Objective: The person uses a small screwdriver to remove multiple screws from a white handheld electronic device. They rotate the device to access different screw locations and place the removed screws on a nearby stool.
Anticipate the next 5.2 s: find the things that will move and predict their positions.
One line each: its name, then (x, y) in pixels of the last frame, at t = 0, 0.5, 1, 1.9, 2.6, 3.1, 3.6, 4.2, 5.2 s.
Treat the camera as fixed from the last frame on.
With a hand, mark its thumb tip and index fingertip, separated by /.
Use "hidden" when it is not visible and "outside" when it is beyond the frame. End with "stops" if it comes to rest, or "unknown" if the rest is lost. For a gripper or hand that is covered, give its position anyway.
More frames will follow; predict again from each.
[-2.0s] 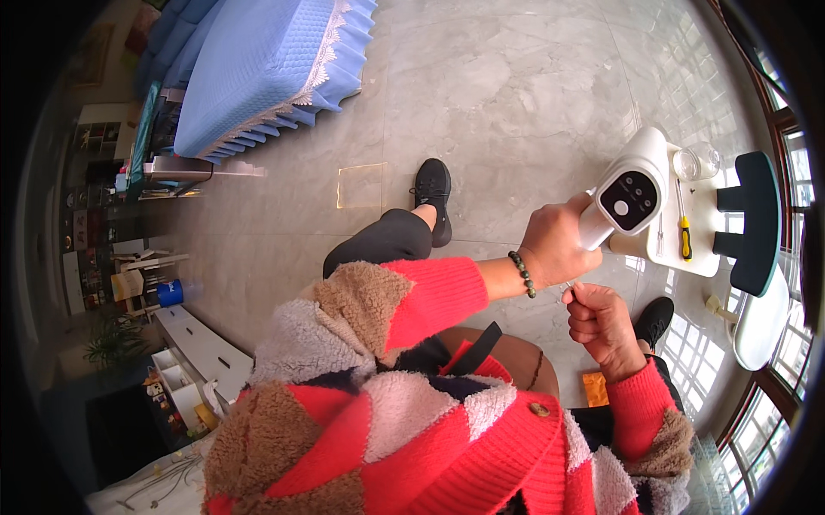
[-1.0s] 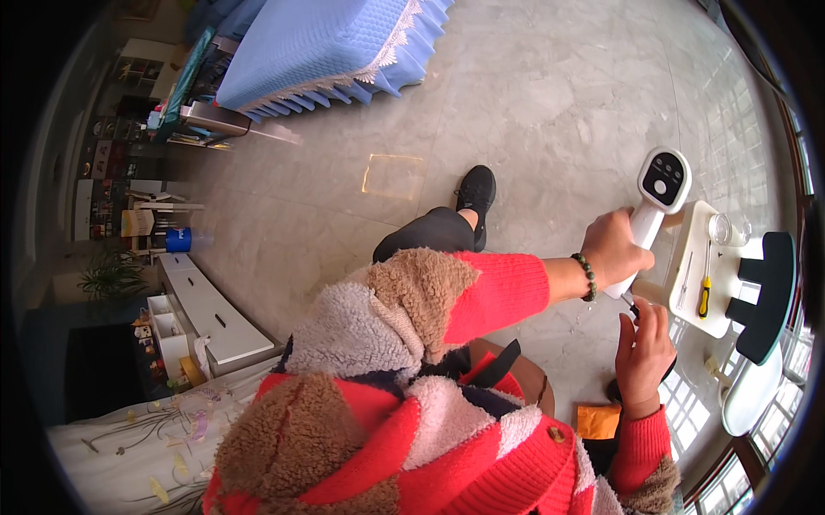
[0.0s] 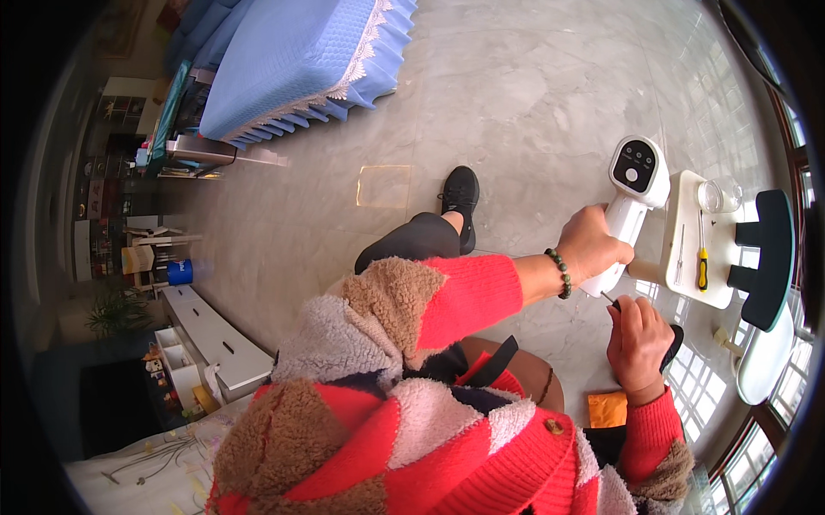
white handheld spray gun: (630, 200) (622, 188) (653, 227) (627, 193) (583, 162) (583, 201) (591, 205) (590, 213) (613, 232)
small black-handled screwdriver: (614, 303) (611, 289) (594, 306) (606, 294) (611, 307) (582, 339) (573, 332) (623, 305) (611, 292)
left hand: (627, 254)/(621, 232) (623, 240)/(618, 228) (623, 265)/(625, 235) (623, 242)/(620, 218) (572, 197)/(572, 189) (553, 232)/(555, 226) (562, 238)/(564, 232) (603, 224)/(595, 226) (616, 229)/(620, 241)
right hand: (614, 308)/(622, 301) (608, 307)/(621, 291) (602, 302)/(592, 326) (598, 304)/(614, 288) (616, 318)/(615, 327) (581, 365)/(592, 362) (572, 363)/(583, 357) (611, 307)/(603, 316) (601, 303)/(610, 294)

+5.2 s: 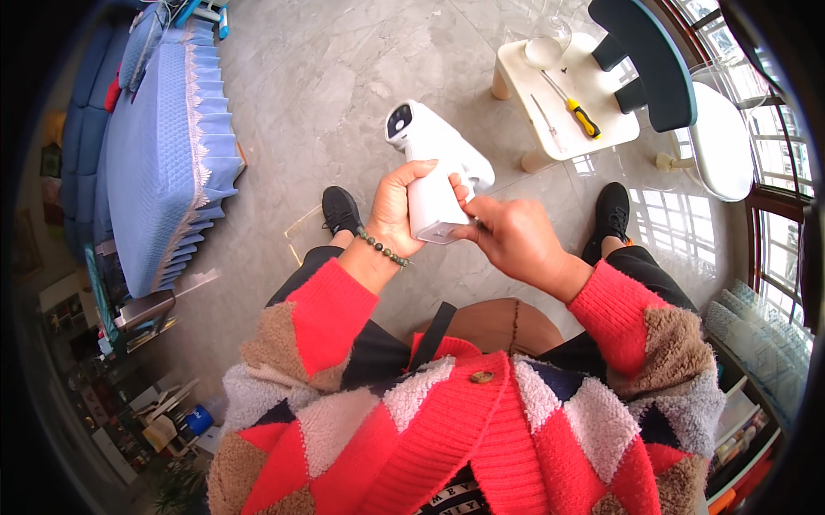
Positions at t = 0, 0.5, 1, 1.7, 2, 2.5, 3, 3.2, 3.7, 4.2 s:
white handheld spray gun: (433, 161) (428, 137) (401, 113) (408, 114) (425, 125) (417, 115) (417, 119) (412, 118) (414, 114) (388, 134)
small black-handled screwdriver: (469, 214) (465, 229) (465, 229) (454, 246) (452, 252) (439, 248) hidden hidden hidden (452, 274)
left hand: (429, 158)/(452, 162) (434, 179)/(437, 172) (395, 168)/(406, 151) (411, 182)/(415, 164) (436, 198)/(437, 175) (430, 198)/(427, 179) (423, 191)/(419, 172) (427, 195)/(420, 174) (433, 190)/(428, 174) (384, 185)/(392, 171)
right hand: (466, 231)/(472, 215) (465, 249)/(481, 236) (472, 244)/(479, 227) (484, 269)/(486, 260) (480, 273)/(481, 268) (447, 245)/(459, 266) (452, 256)/(463, 249) (451, 262)/(458, 255) (448, 250)/(457, 252) (474, 301)/(481, 295)

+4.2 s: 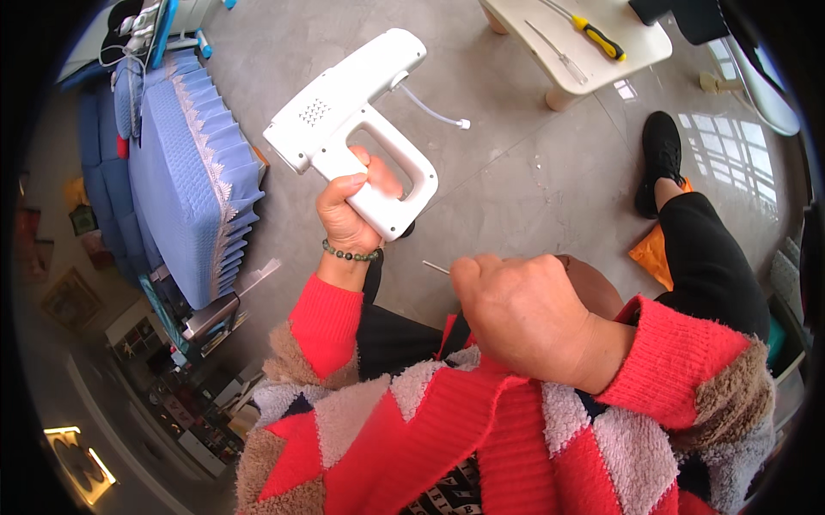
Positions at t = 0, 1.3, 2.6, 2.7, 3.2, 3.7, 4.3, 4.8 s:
white handheld spray gun: (348, 118) (331, 129) (335, 121) (337, 120) (341, 120) (342, 124) (359, 124) (373, 113)
small black-handled screwdriver: (445, 270) (437, 280) (422, 264) (422, 261) (422, 257) (424, 258) (421, 253) hidden
left hand: (357, 177)/(367, 157) (333, 196)/(340, 175) (346, 197)/(351, 174) (350, 201)/(353, 175) (366, 205)/(364, 177) (382, 210)/(377, 178) (388, 203)/(387, 175) (392, 195)/(390, 170)
right hand: (477, 299)/(482, 293) (470, 313)/(473, 311) (460, 304)/(463, 302) (459, 302)/(462, 300) (455, 293)/(458, 292) (455, 288)/(458, 287) (459, 283)/(463, 277) (448, 282)/(455, 276)

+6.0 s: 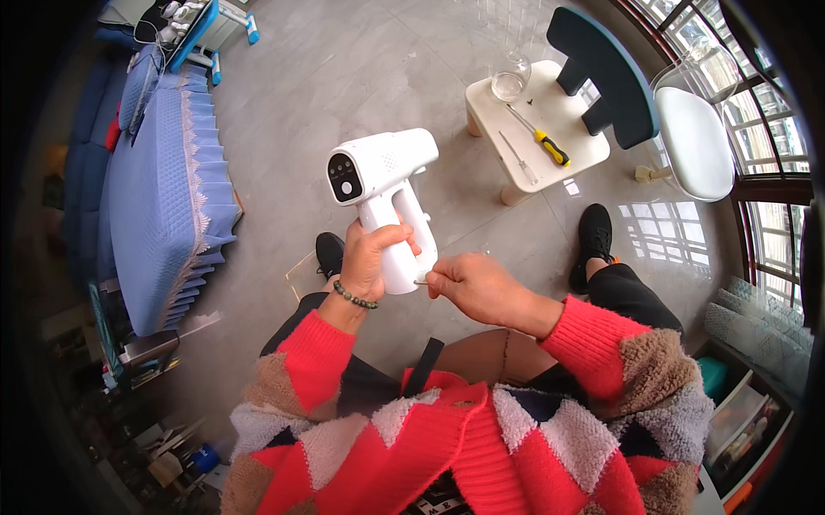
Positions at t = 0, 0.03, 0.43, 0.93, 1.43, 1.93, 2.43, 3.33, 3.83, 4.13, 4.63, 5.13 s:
white handheld spray gun: (384, 189) (386, 192) (398, 188) (436, 263) (428, 270) stops
small black-handled screwdriver: (424, 282) (425, 283) (456, 237) (453, 309) (446, 310) (446, 312) (437, 311) (441, 305) stops
left hand: (405, 231)/(402, 221) (404, 229)/(403, 222) (377, 247)/(391, 236) (421, 319)/(430, 303) (424, 316)/(429, 302) (427, 323)/(433, 307) (414, 326)/(423, 308) (420, 325)/(425, 309) (424, 321)/(428, 306) (424, 320)/(429, 306) (426, 323)/(430, 306) (430, 324)/(433, 308)
right hand: (429, 280)/(440, 297) (431, 280)/(442, 296) (456, 247)/(463, 260) (449, 315)/(463, 310) (456, 324)/(464, 310) (448, 319)/(463, 322) (446, 323)/(457, 323) (449, 320)/(458, 314) (454, 323)/(461, 315) (450, 321)/(462, 313) (453, 320)/(462, 312) (451, 314)/(462, 308)

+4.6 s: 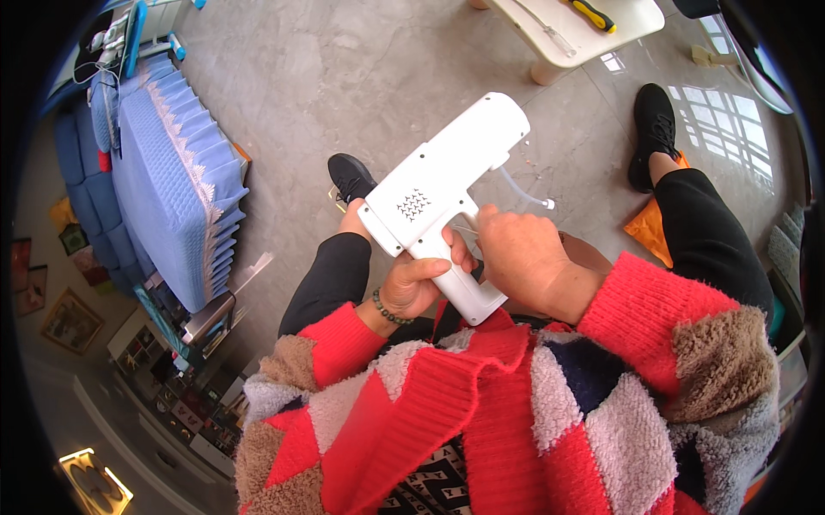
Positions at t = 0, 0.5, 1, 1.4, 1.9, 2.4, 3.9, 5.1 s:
white handheld spray gun: (441, 196) (443, 195) (452, 199) (446, 196) (436, 184) (426, 219) (416, 249) (408, 223)
small black-handled screwdriver: (472, 232) (475, 230) (485, 229) (478, 227) (478, 206) (475, 227) hidden (454, 251)
left hand: (447, 266)/(451, 239) (451, 269)/(456, 241) (468, 278)/(471, 253) (465, 286)/(472, 252) (371, 205)/(417, 165) (418, 184)/(429, 148) (426, 213)/(433, 194) (398, 190)/(409, 167)
right hand: (486, 250)/(497, 238) (482, 243)/(496, 233) (487, 236)/(499, 223) (484, 244)/(499, 229) (509, 213)/(506, 204) (503, 227)/(503, 220) (501, 290)/(502, 285) (482, 276)/(489, 272)

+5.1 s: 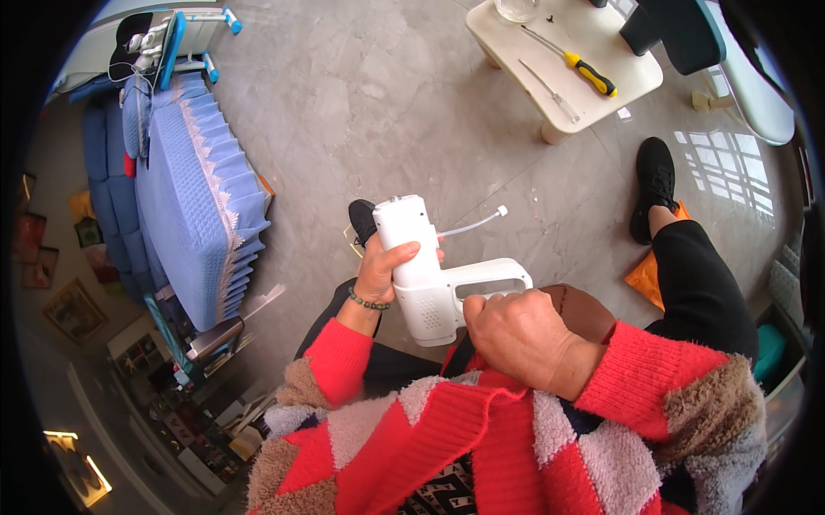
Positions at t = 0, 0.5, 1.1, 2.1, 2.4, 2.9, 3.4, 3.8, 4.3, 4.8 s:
white handheld spray gun: (423, 274) (424, 250) (427, 244) (436, 250) (455, 270) (468, 266) (469, 268) (437, 261) (445, 262) (451, 263)
small black-handled screwdriver: (462, 301) (533, 113) (574, 18) (491, 162) (483, 176) (498, 174) (495, 177) (442, 182) (442, 231) (448, 225)
left hand: (416, 244)/(426, 223) (411, 213)/(420, 190) (418, 209)/(429, 186) (420, 234)/(435, 185) (444, 248)/(463, 205) (461, 244)/(470, 195) (462, 245)/(470, 195) (417, 238)/(436, 194) (427, 253)/(433, 207) (440, 254)/(437, 216)
right hand: (485, 324)/(491, 322) (534, 123)/(544, 124) (569, 19)/(562, 12) (452, 169)/(467, 166) (446, 192)/(460, 193) (464, 191)/(477, 190) (458, 195)/(479, 192) (452, 196)/(454, 180) (474, 255)/(480, 243) (477, 255)/(482, 245)

